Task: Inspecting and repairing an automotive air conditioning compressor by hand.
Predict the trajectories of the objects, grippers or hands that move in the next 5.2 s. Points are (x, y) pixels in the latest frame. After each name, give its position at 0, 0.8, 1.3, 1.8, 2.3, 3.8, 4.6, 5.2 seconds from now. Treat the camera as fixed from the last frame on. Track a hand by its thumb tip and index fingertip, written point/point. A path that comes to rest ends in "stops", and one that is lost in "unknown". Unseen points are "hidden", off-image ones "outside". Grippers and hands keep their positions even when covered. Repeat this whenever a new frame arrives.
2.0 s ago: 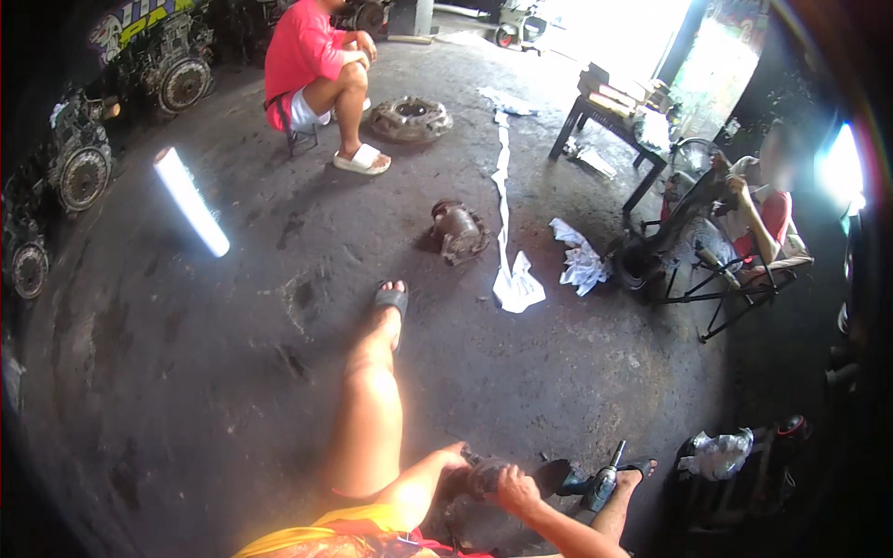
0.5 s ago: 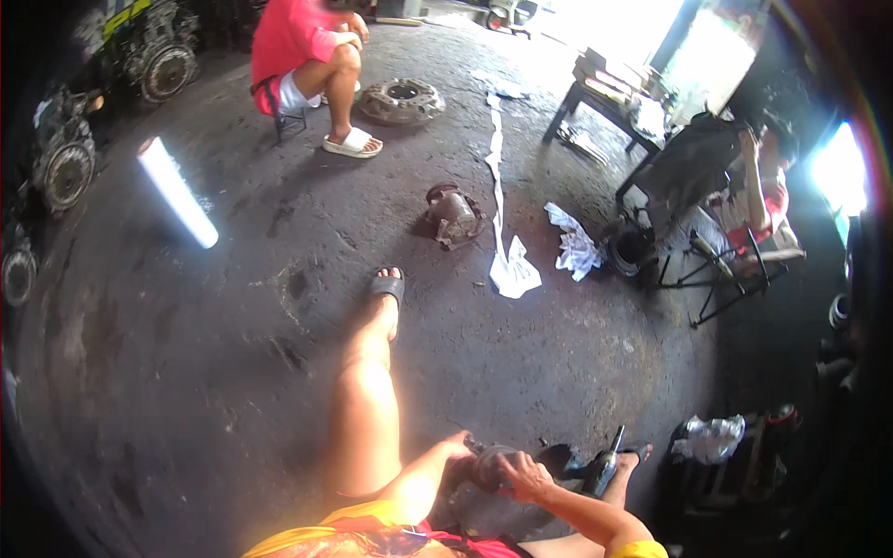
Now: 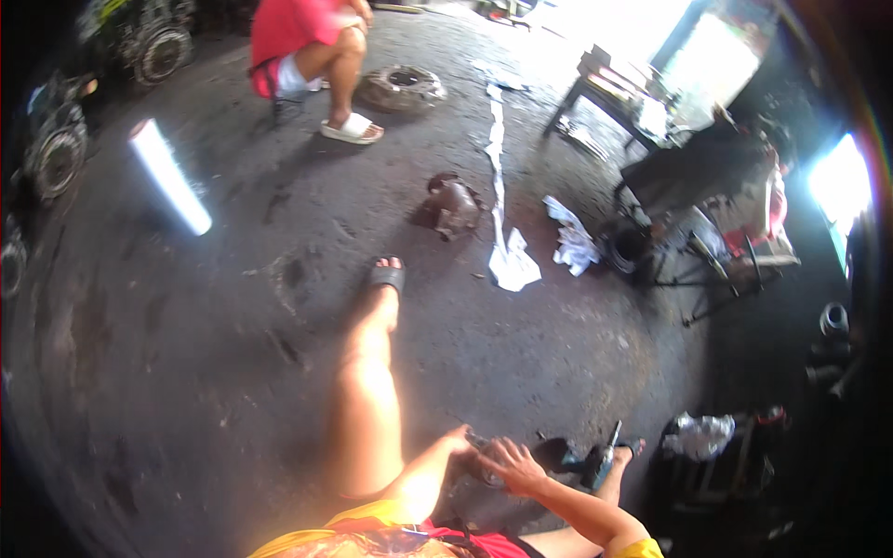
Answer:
dark metal AC compressor with pulley: (480, 460) (491, 462) (490, 459) (484, 462) (493, 463) (472, 454) (478, 453) (502, 471)
left hand: (479, 455)/(472, 429) (490, 456)/(481, 431) (487, 456)/(477, 431) (489, 456)/(479, 432) (483, 455)/(472, 428) (483, 446)/(463, 433) (472, 419)/(449, 412) (509, 446)/(472, 420)
right hand: (503, 486)/(483, 455) (507, 477)/(507, 456) (512, 481)/(494, 459) (498, 479)/(485, 456) (509, 493)/(514, 506) (459, 468)/(489, 440) (476, 459)/(520, 446) (510, 467)/(541, 463)

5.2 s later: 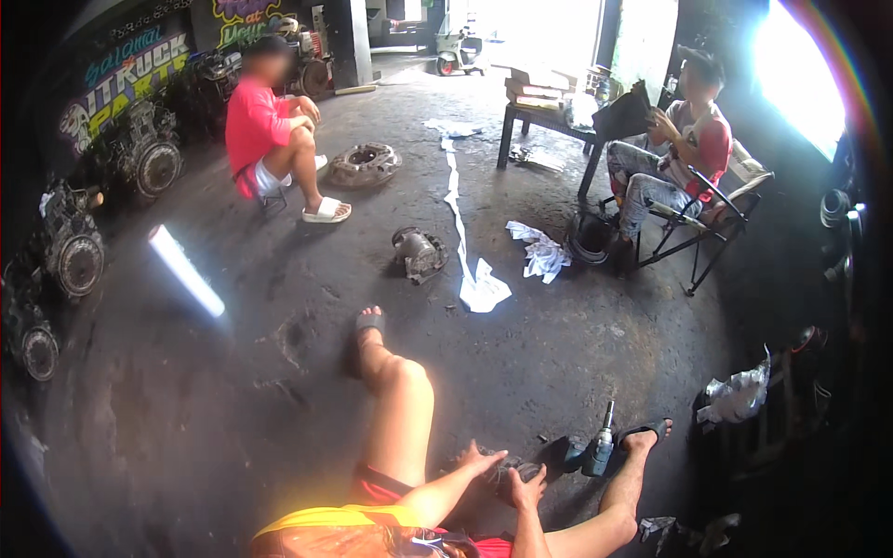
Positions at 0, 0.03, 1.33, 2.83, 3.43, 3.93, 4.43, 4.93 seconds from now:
dark metal AC compressor with pulley: (505, 480) (504, 479) (464, 454) (449, 454) (451, 455) (462, 457) (474, 459) (467, 458)
left hand: (505, 454)/(468, 438) (506, 454)/(468, 438) (452, 426)/(431, 420) (431, 435)/(419, 420) (435, 435)/(429, 422) (447, 432)/(446, 424) (472, 446)/(455, 418) (457, 435)/(446, 419)
right hand: (508, 473)/(545, 465) (509, 473)/(546, 465) (470, 446)/(487, 437) (484, 456)/(481, 452) (489, 444)/(472, 446) (499, 456)/(472, 457) (490, 446)/(488, 450) (494, 448)/(474, 450)

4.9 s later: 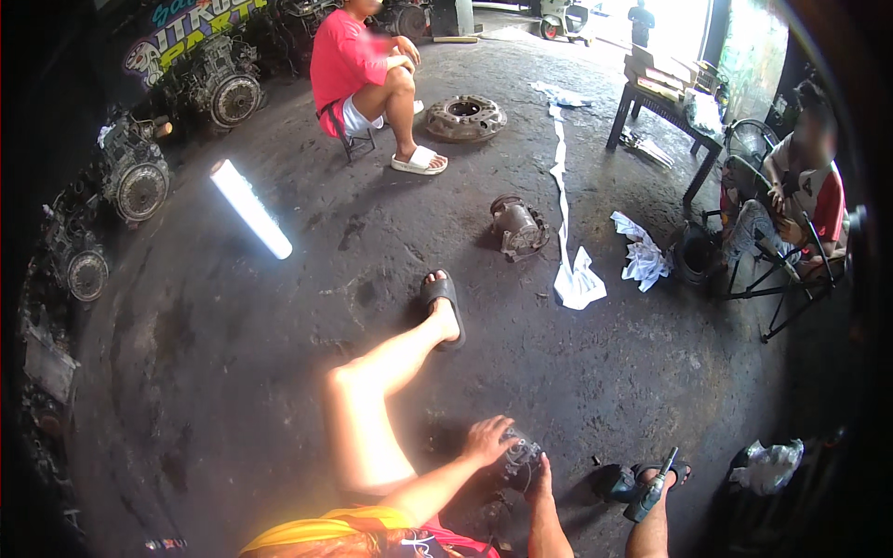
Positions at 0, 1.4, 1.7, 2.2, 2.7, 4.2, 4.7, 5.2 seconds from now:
dark metal AC compressor with pulley: (518, 462) (534, 471) (523, 464) (518, 466) (525, 468) (545, 473) stops
left hand: (517, 440)/(511, 419) (524, 422)/(523, 431) (506, 420)/(512, 433) (496, 422)/(505, 437) (496, 424)/(502, 439) (538, 453)/(523, 451) (532, 453)/(513, 447) (534, 449)/(515, 444)
right hand: (546, 456)/(525, 452) (540, 469)/(584, 459) (518, 470)/(558, 444) (530, 479)/(565, 448) (543, 496)/(546, 454) (557, 491)/(531, 477) (547, 495)/(563, 465) (545, 467)/(575, 457)

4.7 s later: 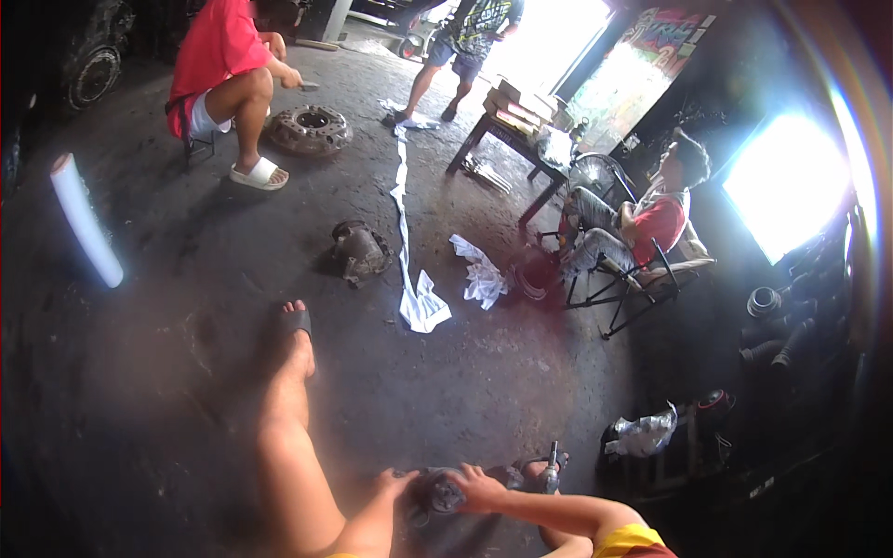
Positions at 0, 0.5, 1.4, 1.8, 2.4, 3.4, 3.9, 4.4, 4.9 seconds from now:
left hand: (418, 474)/(394, 471) (418, 470)/(394, 468) (421, 463)/(415, 467) (422, 469)/(407, 468) (416, 477)/(402, 474) (410, 468)/(403, 464) (414, 468)/(414, 464) (418, 470)/(420, 464) (420, 468)/(425, 466)
right hand: (453, 508)/(454, 478) (439, 484)/(461, 468) (421, 496)/(443, 463) (421, 495)/(439, 466) (417, 495)/(433, 473) (421, 480)/(454, 469) (421, 485)/(442, 467) (423, 489)/(440, 467) (420, 500)/(431, 473)

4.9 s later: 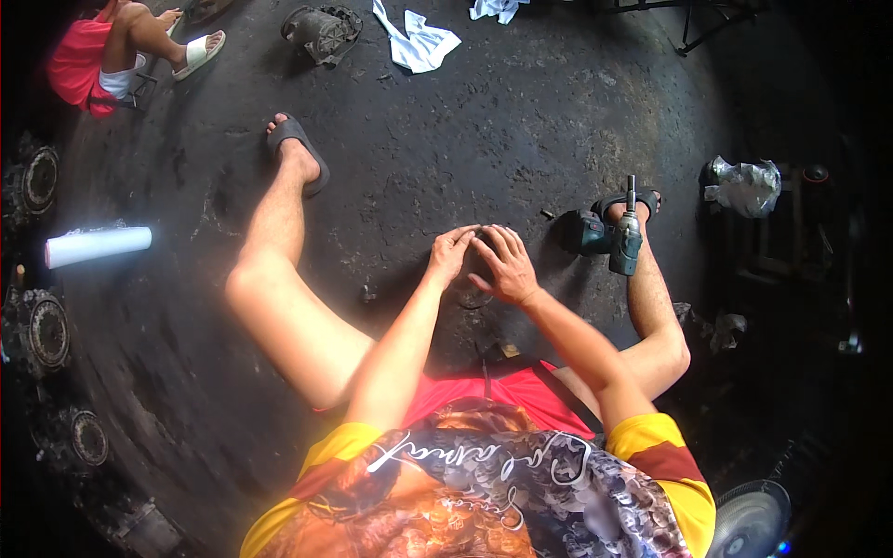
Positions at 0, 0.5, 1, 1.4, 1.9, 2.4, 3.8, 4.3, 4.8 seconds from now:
dark metal AC compressor with pulley: (474, 262) (479, 260) (480, 255) (481, 262) (476, 265) (484, 259) (486, 256) (484, 258) (485, 248)
left hand: (469, 233)/(478, 228) (473, 235)/(478, 223) (467, 243)/(471, 235) (471, 234)/(468, 228) (463, 235)/(465, 221) (469, 233)/(466, 231) (469, 243)/(467, 245) (468, 247)/(466, 244) (468, 241)/(465, 236)
right hand: (474, 276)/(476, 238) (477, 281)/(479, 237) (474, 245)/(505, 226) (487, 279)/(485, 235) (493, 276)/(481, 237) (498, 283)/(491, 231) (482, 272)/(481, 235) (477, 270)/(481, 236) unknown

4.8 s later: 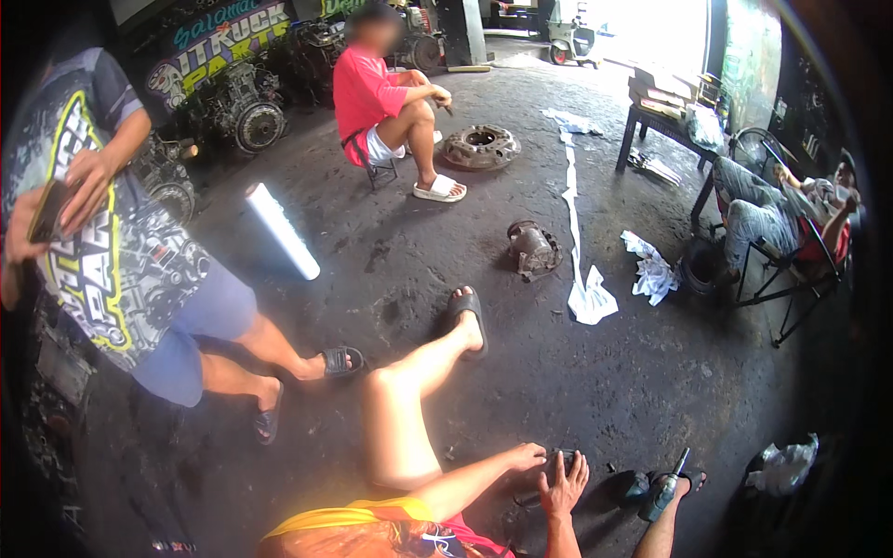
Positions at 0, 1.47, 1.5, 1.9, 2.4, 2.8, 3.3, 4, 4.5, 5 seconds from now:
dark metal AC compressor with pulley: (553, 472) (550, 477) (549, 477) (551, 478) (540, 482) (537, 485) (547, 477) stops

